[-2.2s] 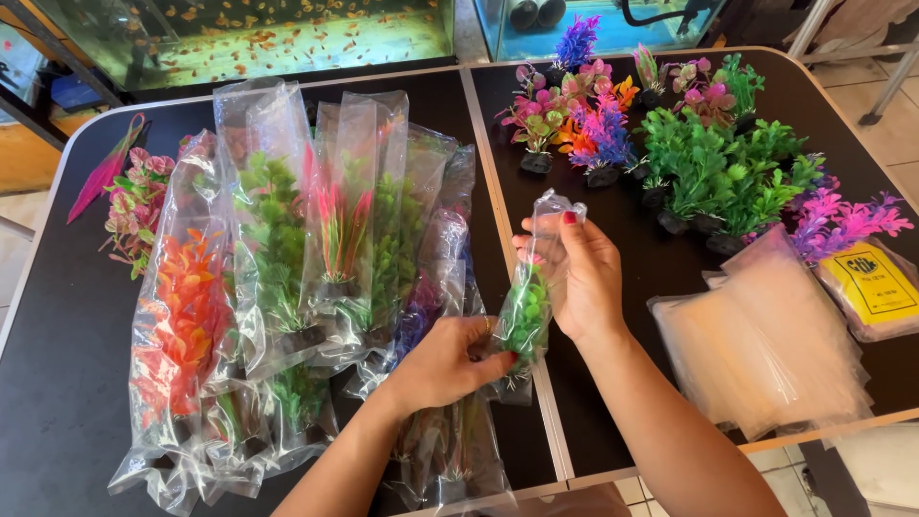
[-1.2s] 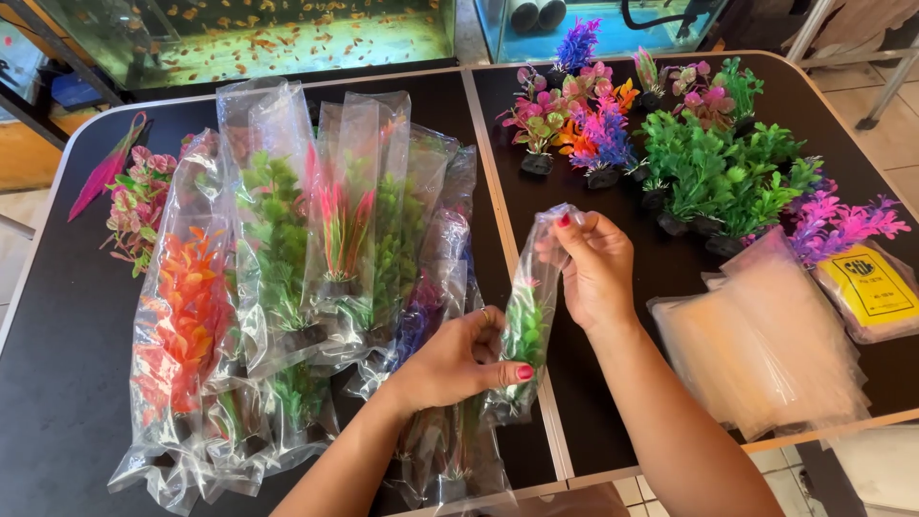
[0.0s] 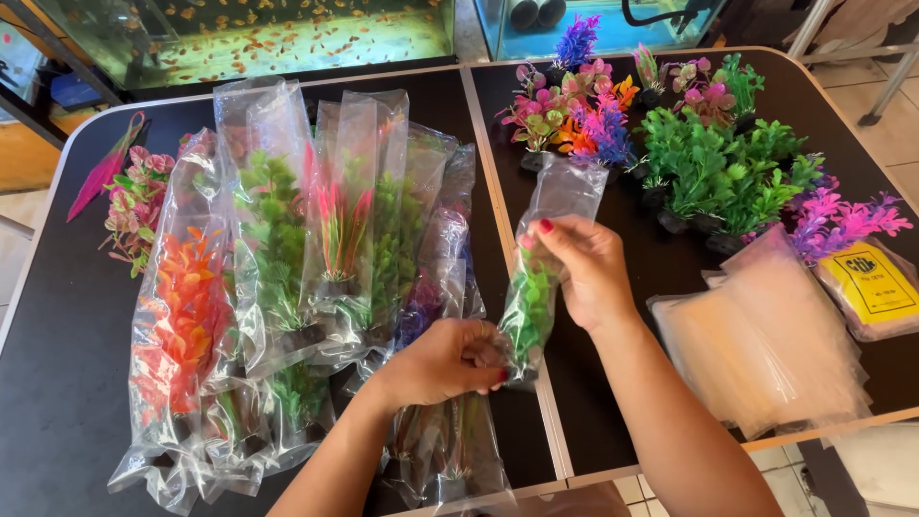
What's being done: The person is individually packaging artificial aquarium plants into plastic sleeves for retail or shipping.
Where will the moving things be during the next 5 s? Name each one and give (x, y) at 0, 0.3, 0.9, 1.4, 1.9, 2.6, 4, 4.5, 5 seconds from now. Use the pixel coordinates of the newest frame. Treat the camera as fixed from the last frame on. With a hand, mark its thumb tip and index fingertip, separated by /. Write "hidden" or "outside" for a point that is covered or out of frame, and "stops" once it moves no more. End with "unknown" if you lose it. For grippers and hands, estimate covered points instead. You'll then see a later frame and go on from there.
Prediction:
small green plant in clear sleeve: (536, 284) (539, 292) (520, 327) (522, 327) (527, 342) (503, 338) (506, 293) (529, 302) (518, 302)
left hand: (504, 382)/(509, 367) (513, 392)/(515, 361) (529, 368)/(500, 356) (519, 372)/(495, 367) (522, 387)/(496, 373) (526, 340)/(513, 347) (510, 375)/(510, 319) (494, 386)/(512, 341) (483, 398)/(494, 341)
right hand: (541, 223)/(537, 226) (536, 226)/(537, 234) (539, 223)/(529, 231) (610, 191)/(578, 198) (547, 223)/(547, 239) (541, 227)/(553, 237) (537, 228)/(511, 237) (618, 194)/(563, 197) (592, 200)/(588, 203)

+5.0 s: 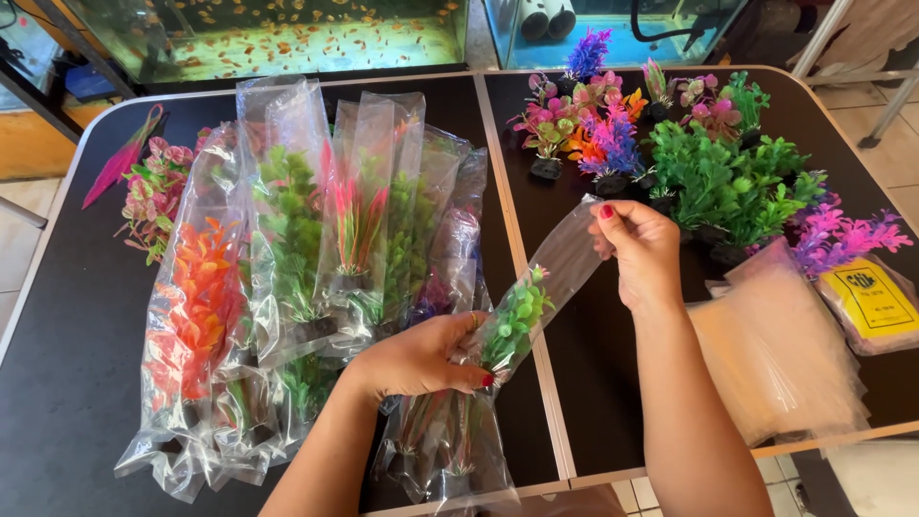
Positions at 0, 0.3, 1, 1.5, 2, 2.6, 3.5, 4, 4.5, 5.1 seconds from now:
small green plant in clear sleeve: (527, 302) (525, 299) (512, 269) (527, 293) (526, 315) (522, 326) (523, 325) (523, 322) (522, 325) (526, 330)
left hand: (493, 393)/(503, 338) (488, 390)/(502, 355) (514, 351)/(510, 318) (523, 383)/(514, 350) (523, 368)/(508, 350) (516, 378)/(503, 362) (511, 378)/(506, 361) (504, 371)/(501, 346) (505, 372)/(504, 348) (504, 385)/(504, 359)
right hand: (601, 205)/(596, 208) (603, 203)/(600, 201) (509, 263)/(504, 259) (543, 232)/(532, 229) (567, 217)/(556, 217) (553, 229)/(533, 231) (568, 219)/(565, 219) (603, 207)/(598, 195) (591, 217)/(579, 240) (596, 217)/(583, 220)

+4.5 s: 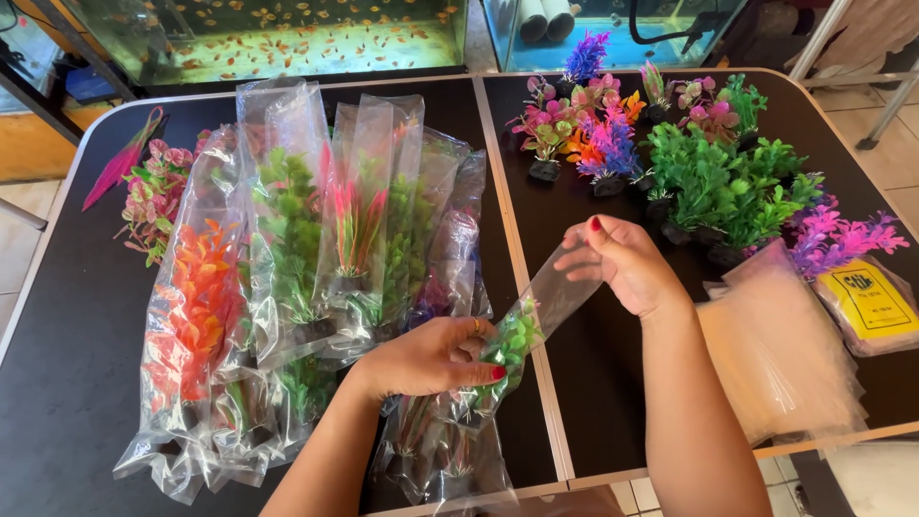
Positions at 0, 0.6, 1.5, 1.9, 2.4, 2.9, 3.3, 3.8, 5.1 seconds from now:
small green plant in clear sleeve: (521, 327) (526, 331) (510, 270) (508, 270) (444, 209) (285, 185) (305, 180) (317, 190) (317, 190)
left hand: (505, 374)/(504, 350) (503, 387)/(503, 361) (491, 320)/(502, 301) (539, 349)/(506, 311) (460, 293)/(443, 250) (276, 225)/(255, 211) (368, 233)/(329, 198) (373, 241)/(329, 209) (455, 273)/(460, 256)
right hand: (591, 219)/(578, 242) (595, 219)/(583, 222) (581, 214)/(526, 223) (517, 255)/(519, 253) (556, 227)/(551, 215) (520, 254)/(512, 246) (512, 261)/(504, 255) (504, 279)/(495, 274) (557, 317)/(548, 302)

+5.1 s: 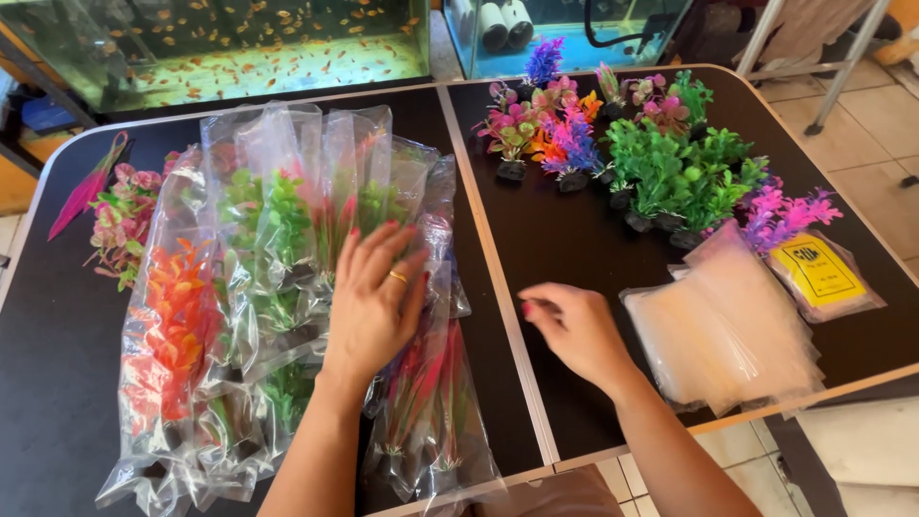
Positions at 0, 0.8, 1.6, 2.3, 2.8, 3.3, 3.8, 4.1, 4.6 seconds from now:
empty clear plastic sleeve: hidden (724, 315) (703, 317) (572, 285) (493, 350) (463, 337) (469, 320) (479, 331) (490, 348)
left hand: (425, 273)/(428, 255) (453, 291)/(453, 284) (452, 294)/(452, 284) (460, 297)/(464, 277) (497, 321)/(496, 312) (482, 295)/(483, 295) (463, 280)/(460, 287) (468, 280)/(459, 278) (466, 275)/(461, 288)
right hand: (529, 308)/(519, 295) (668, 335)/(668, 323) (693, 268)/(686, 270) (635, 211)/(623, 222) (477, 294)/(487, 303) (458, 252)/(454, 236) (474, 256)/(465, 246) (467, 273)/(473, 271) (454, 294)/(465, 302)

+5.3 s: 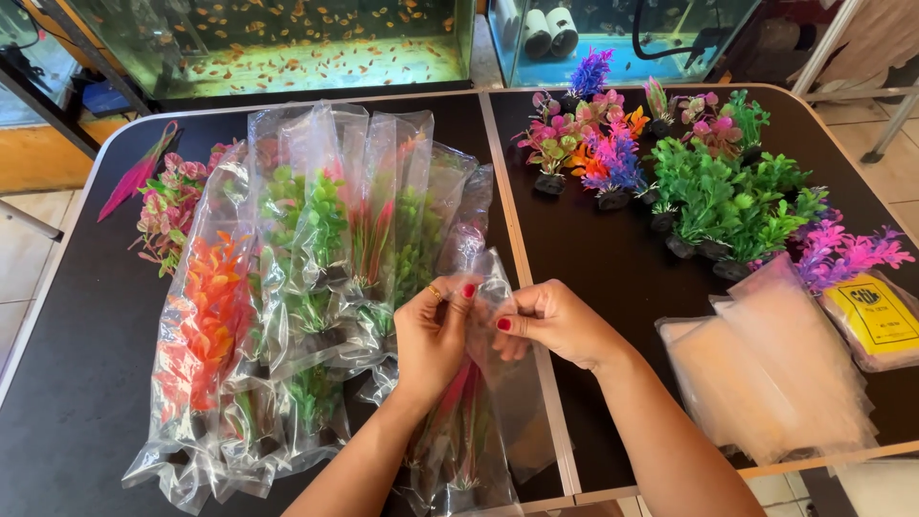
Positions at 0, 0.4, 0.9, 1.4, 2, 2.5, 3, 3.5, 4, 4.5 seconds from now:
empty clear plastic sleeve: (514, 366) (514, 367) (516, 351) (535, 345) (517, 318) (517, 293) (503, 288) (510, 272) (526, 281) (506, 343)
left hand: (473, 283)/(479, 298) (472, 284)/(467, 273) (504, 309)/(491, 311) (527, 343)/(518, 329) (500, 305)/(499, 311) (519, 319)/(502, 309) (506, 319)/(497, 319) (512, 340)/(508, 341) (508, 356)/(512, 345) (498, 307)/(498, 304)
right hand: (491, 329)/(496, 337) (496, 309)/(495, 319) (509, 285)/(508, 286) (532, 265)/(532, 278) (502, 300)/(499, 299) (502, 300)/(508, 301) (505, 302)/(505, 302) (509, 292)/(513, 297) (523, 270)/(518, 281) (499, 317)/(497, 318)

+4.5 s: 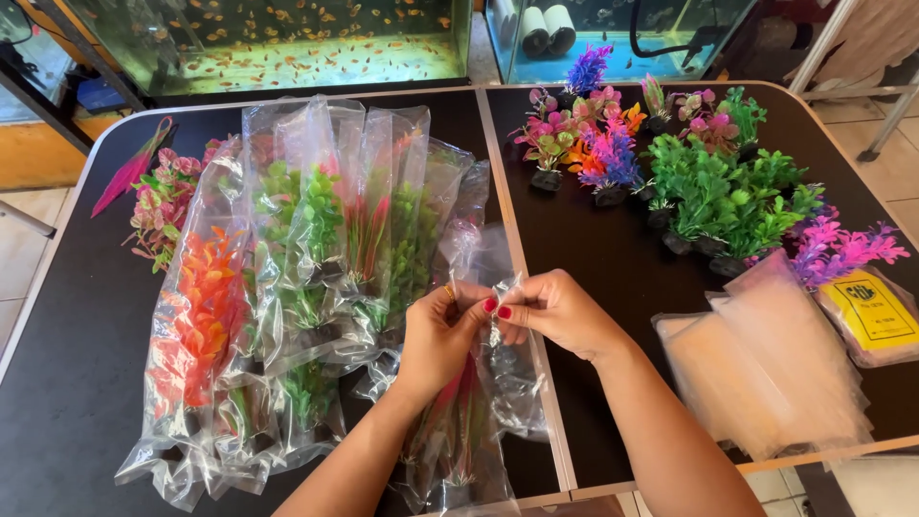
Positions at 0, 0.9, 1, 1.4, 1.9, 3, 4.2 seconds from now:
empty clear plastic sleeve: (503, 337) (485, 395) (482, 395) (483, 390) (488, 396) (499, 391) (505, 394)
blue and pink artificial plant: (613, 158) (613, 158) (613, 158) (613, 158) (613, 158) (626, 154) (543, 223)
left hand: (495, 301)/(494, 299) (501, 301)/(479, 314) (499, 293)/(487, 316) (497, 295)/(499, 298) (500, 309)/(485, 315) (495, 303)/(497, 305) (498, 304)/(495, 300)
right hand: (496, 312)/(493, 312) (499, 290)/(497, 302) (502, 290)/(505, 305) (505, 283)/(501, 283) (533, 253)/(512, 265) (638, 193)/(644, 182) (506, 292)/(522, 256)

